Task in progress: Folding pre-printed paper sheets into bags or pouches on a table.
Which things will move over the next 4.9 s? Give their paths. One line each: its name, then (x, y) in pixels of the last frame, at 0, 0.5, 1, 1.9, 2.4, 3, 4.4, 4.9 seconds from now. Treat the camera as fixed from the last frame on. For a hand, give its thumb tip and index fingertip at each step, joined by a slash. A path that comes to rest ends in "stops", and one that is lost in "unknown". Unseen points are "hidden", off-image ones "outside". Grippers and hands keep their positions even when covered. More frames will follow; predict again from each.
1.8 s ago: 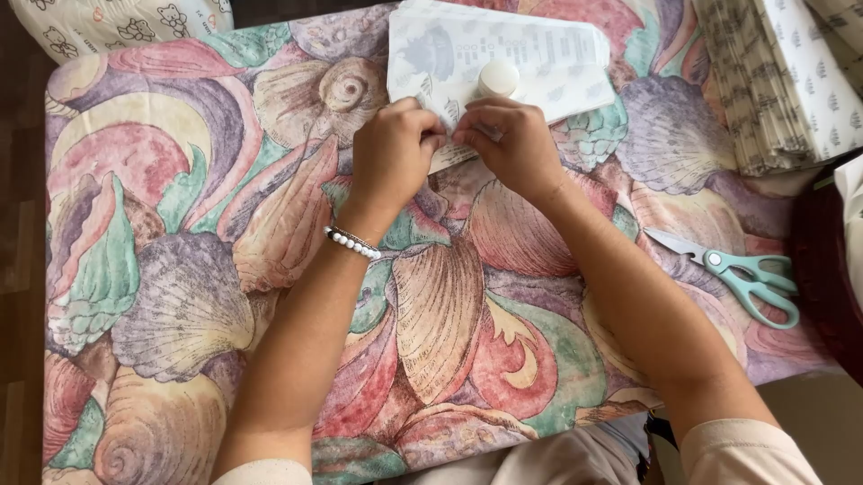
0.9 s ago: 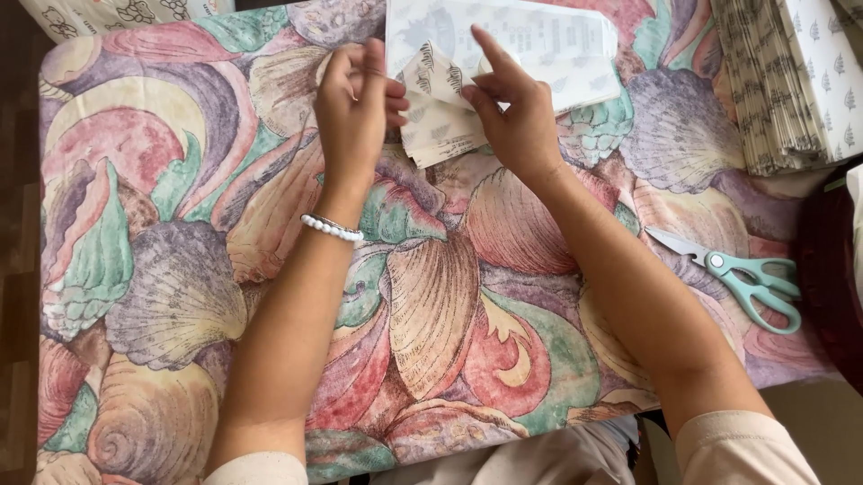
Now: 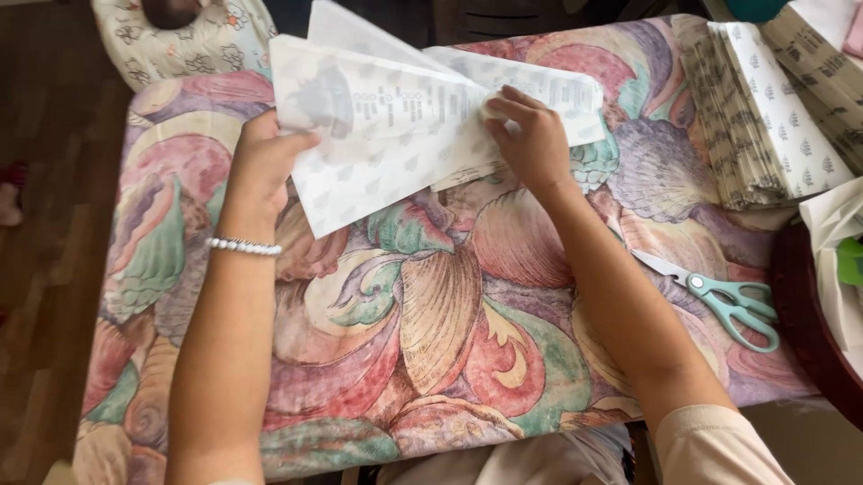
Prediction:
bunch of white printed paper sheets: (398, 121) (333, 172) (404, 175) (448, 188) (447, 185) (446, 178) (456, 171) (451, 170)
left hand: (320, 138)/(317, 116) (231, 198)/(238, 158) (326, 187)/(325, 172) (362, 168)/(345, 150) (379, 176)/(354, 152) (370, 168)/(362, 167) (362, 188)/(360, 166) (359, 190)/(360, 175)
right hand: (490, 119)/(487, 101) (437, 197)/(457, 133) (502, 209)/(521, 184) (526, 209)/(598, 131) (544, 208)/(587, 147) (530, 212)/(567, 149) (528, 205)/(548, 174) (528, 212)/(543, 189)

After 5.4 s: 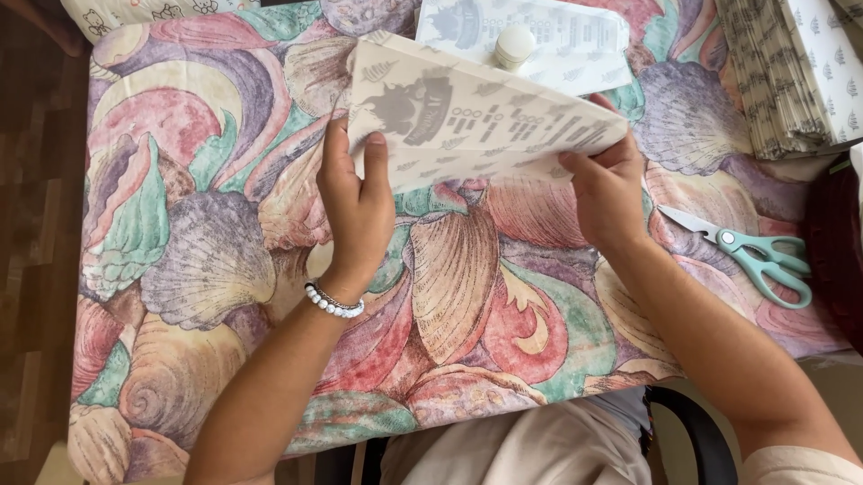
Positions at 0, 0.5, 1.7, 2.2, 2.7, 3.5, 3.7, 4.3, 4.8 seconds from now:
bunch of white printed paper sheets: (472, 121) (492, 133) (472, 129) (470, 127) (468, 128) (511, 262) (507, 255) (506, 232) (500, 227)
left hand: (373, 135)/(373, 125) (391, 150)/(386, 141) (380, 135)/(370, 118) (384, 136)/(377, 114) (384, 143)/(378, 142) (431, 245)/(390, 186) (434, 186)/(432, 164) (447, 172)/(421, 142) (454, 179)/(456, 183)
right hand: (560, 153)/(587, 102) (580, 160)/(603, 107) (554, 171)/(573, 104) (594, 129)/(681, 55) (522, 88)/(526, 84) (525, 179)/(517, 180) (512, 181)/(511, 181) (530, 171)/(524, 168) (532, 162)/(528, 160)

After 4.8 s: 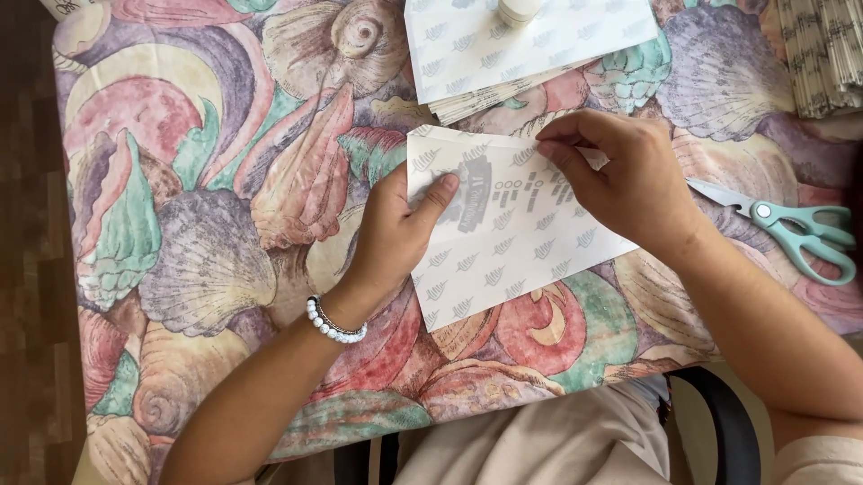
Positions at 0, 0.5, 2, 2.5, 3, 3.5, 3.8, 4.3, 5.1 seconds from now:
bunch of white printed paper sheets: (512, 218) (493, 227) (519, 166) (525, 159) (532, 174) (519, 178) (523, 204) (516, 277) (512, 275)
left hand: (459, 170)/(461, 171) (426, 213)/(435, 202) (440, 170)/(438, 142) (446, 178)/(440, 140) (452, 185)/(452, 153) (452, 187)/(452, 159) (457, 221)/(463, 184) (418, 205)/(429, 174) (427, 196)/(435, 202)
right hand: (546, 142)/(542, 140) (596, 199)/(600, 144) (615, 182)/(626, 163) (618, 187)/(624, 162) (631, 133)/(640, 121) (569, 141)/(583, 133) (578, 138)/(584, 142) (493, 194)/(498, 192) (505, 194)/(507, 201)

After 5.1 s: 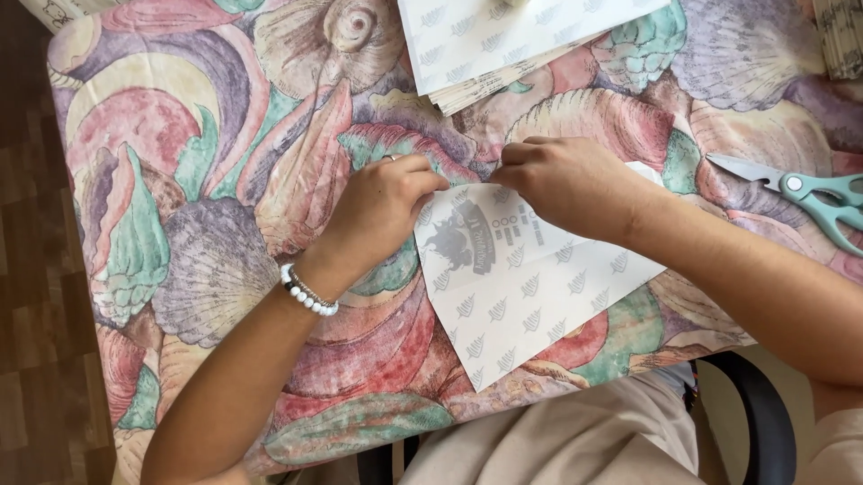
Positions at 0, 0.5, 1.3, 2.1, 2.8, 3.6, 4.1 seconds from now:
bunch of white printed paper sheets: (526, 267) (526, 268) (528, 262) (532, 265) (558, 262) (553, 269) (545, 266)
left hand: (433, 190)/(442, 197) (423, 195)/(434, 204) (439, 201)/(447, 201) (418, 216)/(435, 196) (468, 218)/(490, 194) (462, 223)/(486, 194) (463, 231)/(487, 196)
right hand: (514, 183)/(516, 191) (526, 187)/(519, 193) (510, 200)/(509, 202) (512, 204)/(467, 189) (543, 191)/(524, 202) (651, 171)/(612, 176) (636, 191)/(607, 192)

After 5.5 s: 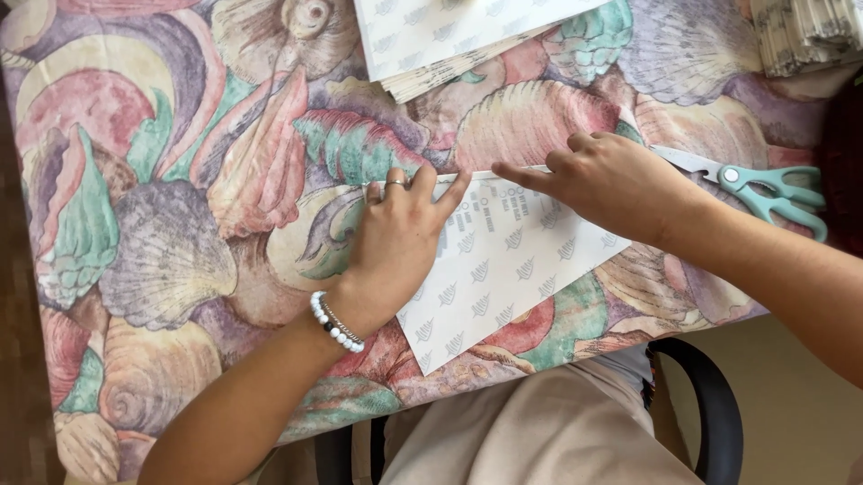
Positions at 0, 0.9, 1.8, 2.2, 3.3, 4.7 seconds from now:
bunch of white printed paper sheets: (488, 249) (488, 248) (475, 253) (480, 255) (488, 249) (492, 131)
left hand: (427, 215)/(464, 178) (451, 208)/(473, 171) (406, 221)/(433, 188) (416, 212)/(446, 177) (508, 197)/(490, 165) (371, 245)/(372, 117)
right hand: (574, 184)/(513, 174) (570, 181)/(576, 183) (526, 193)/(495, 164) (563, 194)/(542, 179) (660, 182)/(649, 146) (578, 127)/outside

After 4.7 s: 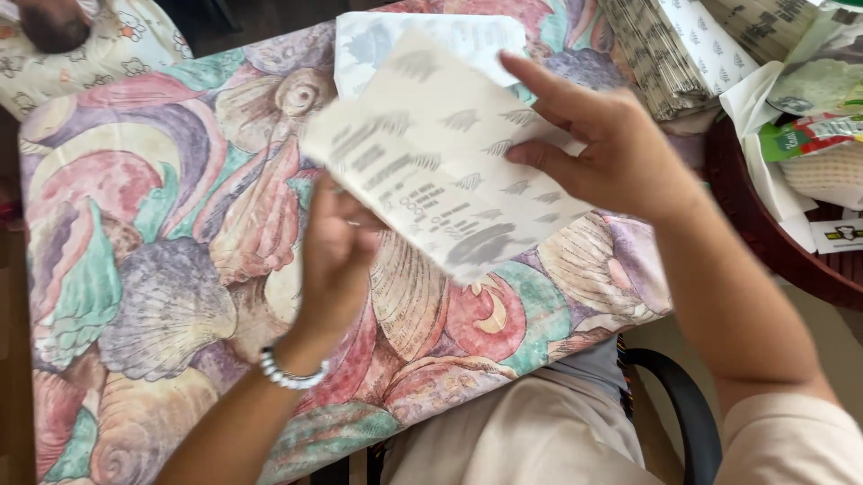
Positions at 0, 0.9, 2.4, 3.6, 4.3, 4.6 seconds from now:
bunch of white printed paper sheets: (452, 159) (451, 218) (482, 216) (477, 217) (473, 218) (471, 221)
left hand: (373, 239)/(363, 158) (354, 221)/(361, 215) (392, 283)/(399, 266) (389, 274)/(394, 278) (382, 273)/(391, 278) (385, 270)/(396, 272)
right hand: (513, 155)/(507, 63) (433, 179)/(403, 178) (440, 294)/(437, 272) (426, 260)/(427, 259) (419, 258)/(422, 256) (460, 253)/(458, 254)

